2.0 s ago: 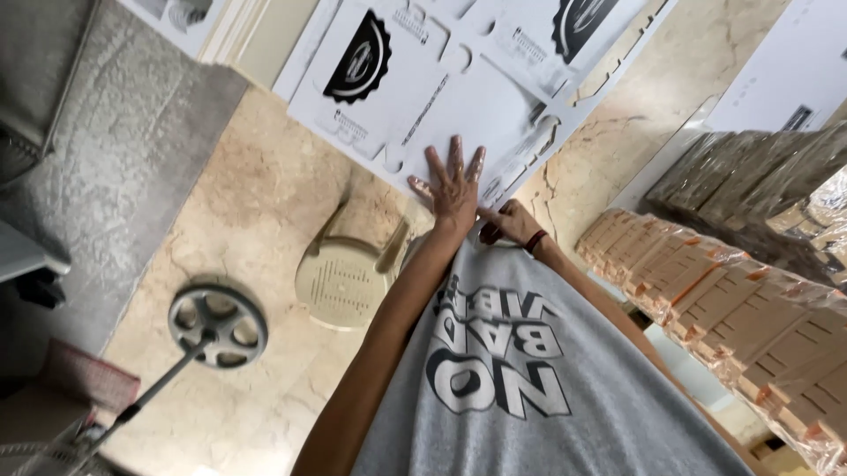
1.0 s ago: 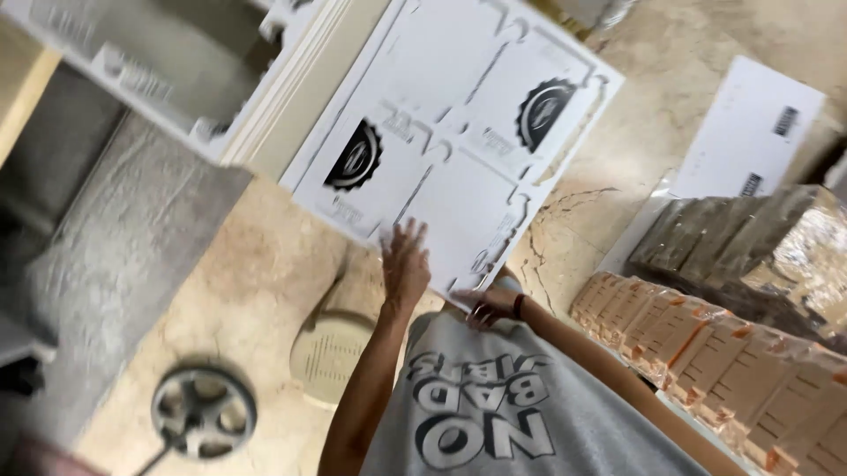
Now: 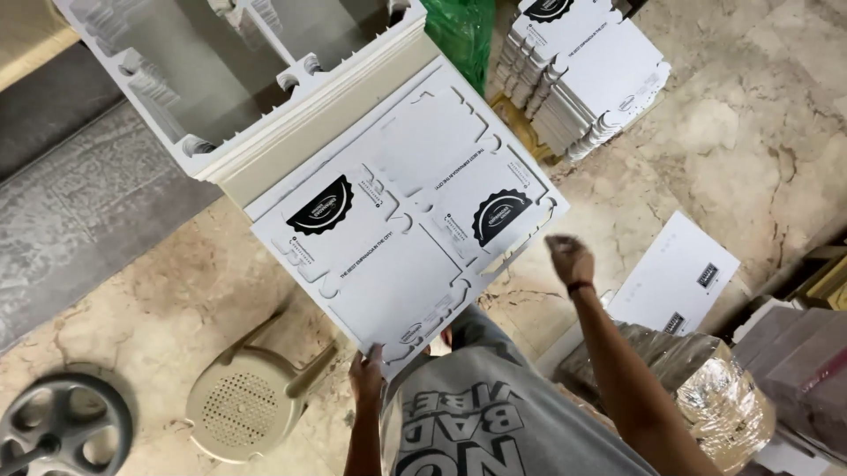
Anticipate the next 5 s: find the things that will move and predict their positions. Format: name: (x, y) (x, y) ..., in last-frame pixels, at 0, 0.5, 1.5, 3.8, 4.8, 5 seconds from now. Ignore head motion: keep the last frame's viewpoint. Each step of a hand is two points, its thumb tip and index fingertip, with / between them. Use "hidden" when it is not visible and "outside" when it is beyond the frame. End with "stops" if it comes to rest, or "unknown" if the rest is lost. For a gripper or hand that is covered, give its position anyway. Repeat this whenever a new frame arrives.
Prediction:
white die-cut cardboard waste frame: (404, 212) (407, 214) (418, 208) (401, 105) (355, 55) outside
bunch of printed white box blanks: (364, 262) (366, 259) (376, 258) (380, 238) stops
left hand: (378, 345)/(379, 350) (367, 346)/(350, 352) (339, 324)/(307, 285) (245, 262)/(202, 228) (196, 216)/(173, 162) (75, 121)/(48, 56)
right hand: (544, 239)/(548, 239) (545, 175)/(546, 170) (514, 144)/(491, 130) unknown

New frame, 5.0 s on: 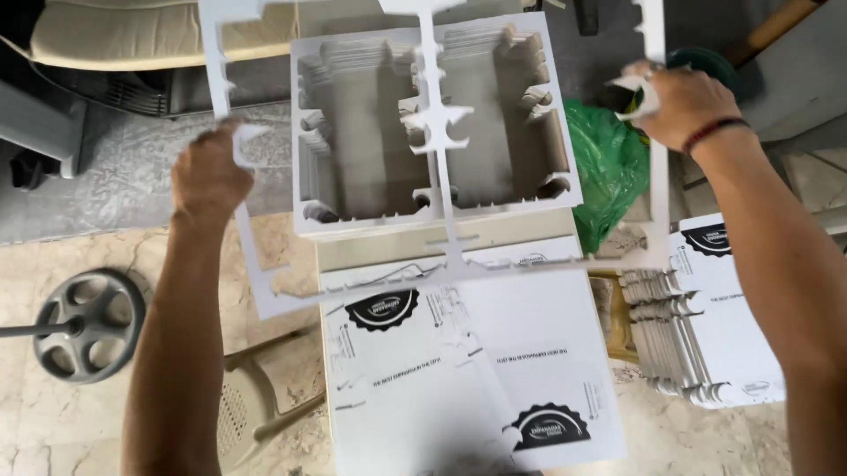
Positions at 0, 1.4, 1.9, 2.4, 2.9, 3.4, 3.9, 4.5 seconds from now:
bunch of printed white box blanks: (417, 377) (417, 377) (430, 411) (394, 447) (452, 417) (448, 441) (681, 390) (772, 323)
left hand: (229, 177)/(245, 120) (301, 211)/(307, 184) (412, 351)/(390, 304) (287, 422)/(296, 405) (344, 411)/(328, 363) (339, 435)/(324, 386) (646, 305)/(642, 271) (713, 308)/(710, 270)
right hand: (640, 120)/(627, 73) (582, 189)/(603, 182) outside outside (568, 460)/(591, 431) outside outside (756, 426)/(749, 422)

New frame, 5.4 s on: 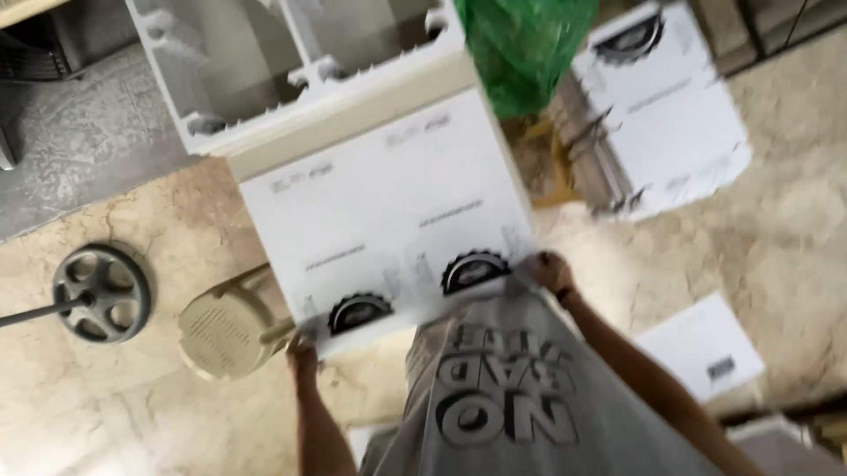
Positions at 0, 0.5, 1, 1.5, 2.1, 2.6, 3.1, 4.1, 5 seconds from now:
printed white die-cut cardboard sheets: (390, 225) (376, 223) (383, 220) (389, 210) (390, 199) (380, 208) (387, 187) (380, 224) (388, 234)
left hand: (307, 329)/(299, 323) (310, 340)/(293, 329) (487, 276)/(486, 220) (489, 260)/(486, 212) (480, 217)/(470, 178) (480, 201)/(446, 158) (476, 200)/(450, 153) (431, 269)/(420, 209) (388, 320)/(392, 264)
right hand: (527, 255)/(532, 257) (525, 266)/(528, 257) (504, 276)/(500, 286) (528, 252)/(526, 265) (502, 216)/(514, 232) (508, 186)/(498, 212) (514, 169)/(501, 205) (444, 303)/(443, 292) (402, 319)/(414, 325)

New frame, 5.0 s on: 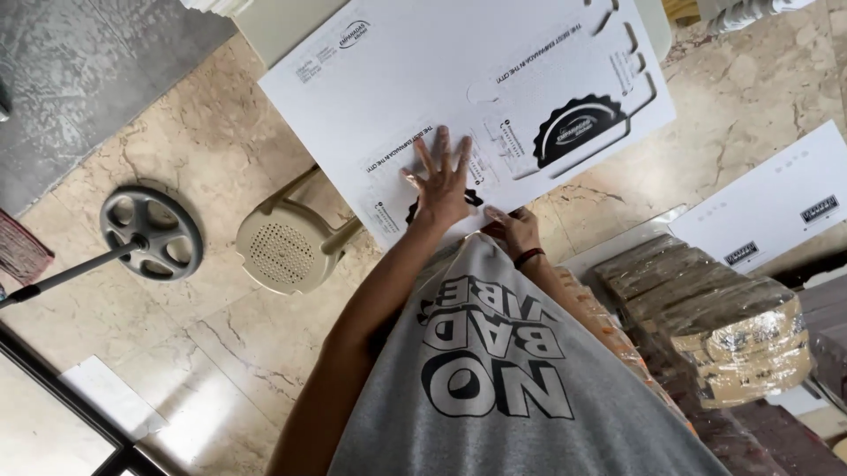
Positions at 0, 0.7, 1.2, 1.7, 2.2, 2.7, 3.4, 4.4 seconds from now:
printed white die-cut cardboard sheets: (463, 93) (464, 100) (475, 99) (473, 84) (476, 99) (452, 111) (456, 104) (456, 84)
left hand: (469, 207)/(466, 136) (469, 204)/(469, 130) (455, 187)/(468, 135) (463, 150)/(462, 86) (473, 157)/(464, 90) (427, 216)/(418, 154) (359, 225)/(371, 225) (334, 188)/(366, 193)
right hand: (485, 203)/(497, 209) (485, 209)/(498, 214) (469, 222)/(484, 214) (504, 178)/(505, 169) (512, 185)/(508, 193) (410, 245)/(414, 245) (396, 270)/(412, 282) (343, 175)/(385, 191)

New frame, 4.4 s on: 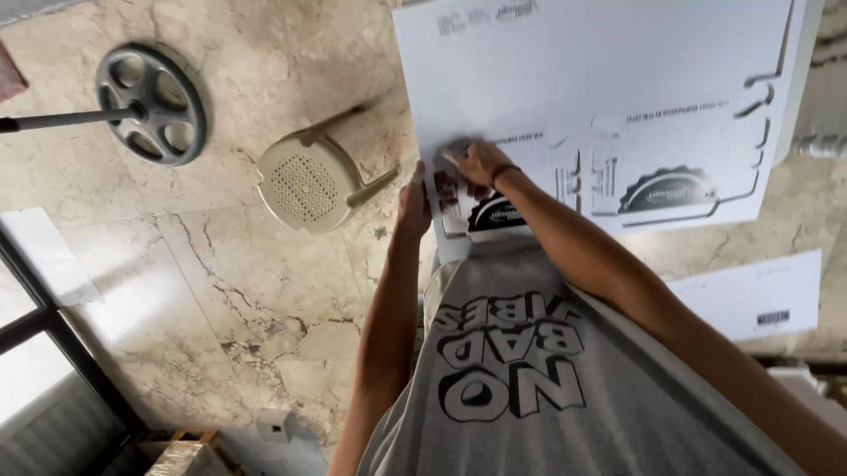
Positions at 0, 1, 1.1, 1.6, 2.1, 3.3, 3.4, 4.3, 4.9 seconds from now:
printed white die-cut cardboard sheets: (589, 116) (555, 102) (560, 109) (576, 118) (568, 125) (591, 88) (586, 95) stops
left hand: (422, 162)/(447, 178) (400, 142)/(428, 170) (397, 136)/(430, 168) (456, 227)/(464, 215) (450, 233)/(444, 218) (554, 112)/(522, 56) (541, 109)/(520, 71) (574, 116)/(591, 143) (585, 113)/(609, 135)
right hand: (439, 155)/(469, 185) (427, 153)/(457, 180) (432, 160)/(456, 178) (545, 159)/(565, 174) (571, 184)/(580, 203) (607, 136)/(594, 172) (598, 141)/(585, 172) (602, 115)/(620, 147) (606, 133)/(618, 146)

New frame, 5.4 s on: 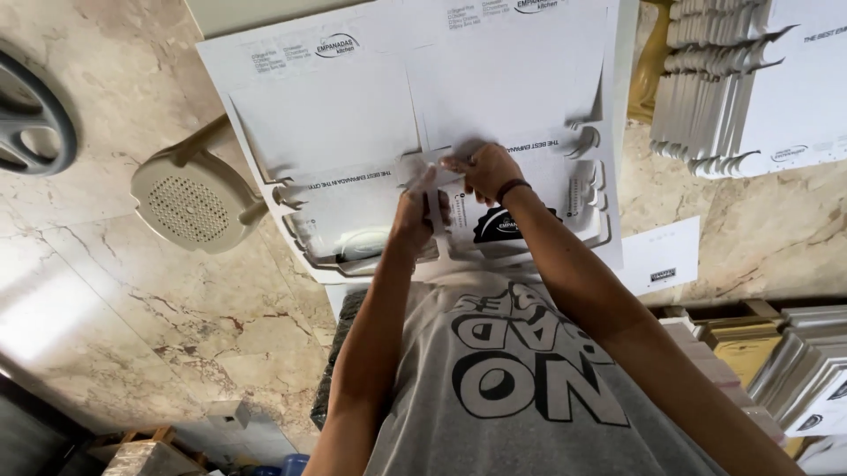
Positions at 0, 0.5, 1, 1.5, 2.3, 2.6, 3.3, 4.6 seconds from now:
printed white die-cut cardboard sheets: (426, 143) (424, 157) (426, 135) (435, 167) (435, 236) (433, 199) (410, 153) (430, 138)
left hand: (427, 159)/(447, 175) (418, 167)/(432, 180) (419, 220)/(407, 221) (381, 79)/(363, 23) (343, 289)/(347, 272) (450, 275)/(455, 265) (310, 270)/(272, 262) (559, 198)/(557, 139)
right hand: (447, 160)/(467, 193) (440, 155)/(468, 191) (489, 196)/(488, 234) (463, 252)/(463, 239) (506, 202)/(523, 171) (566, 185)/(606, 146) (566, 228)/(567, 216) (586, 215)/(584, 204)

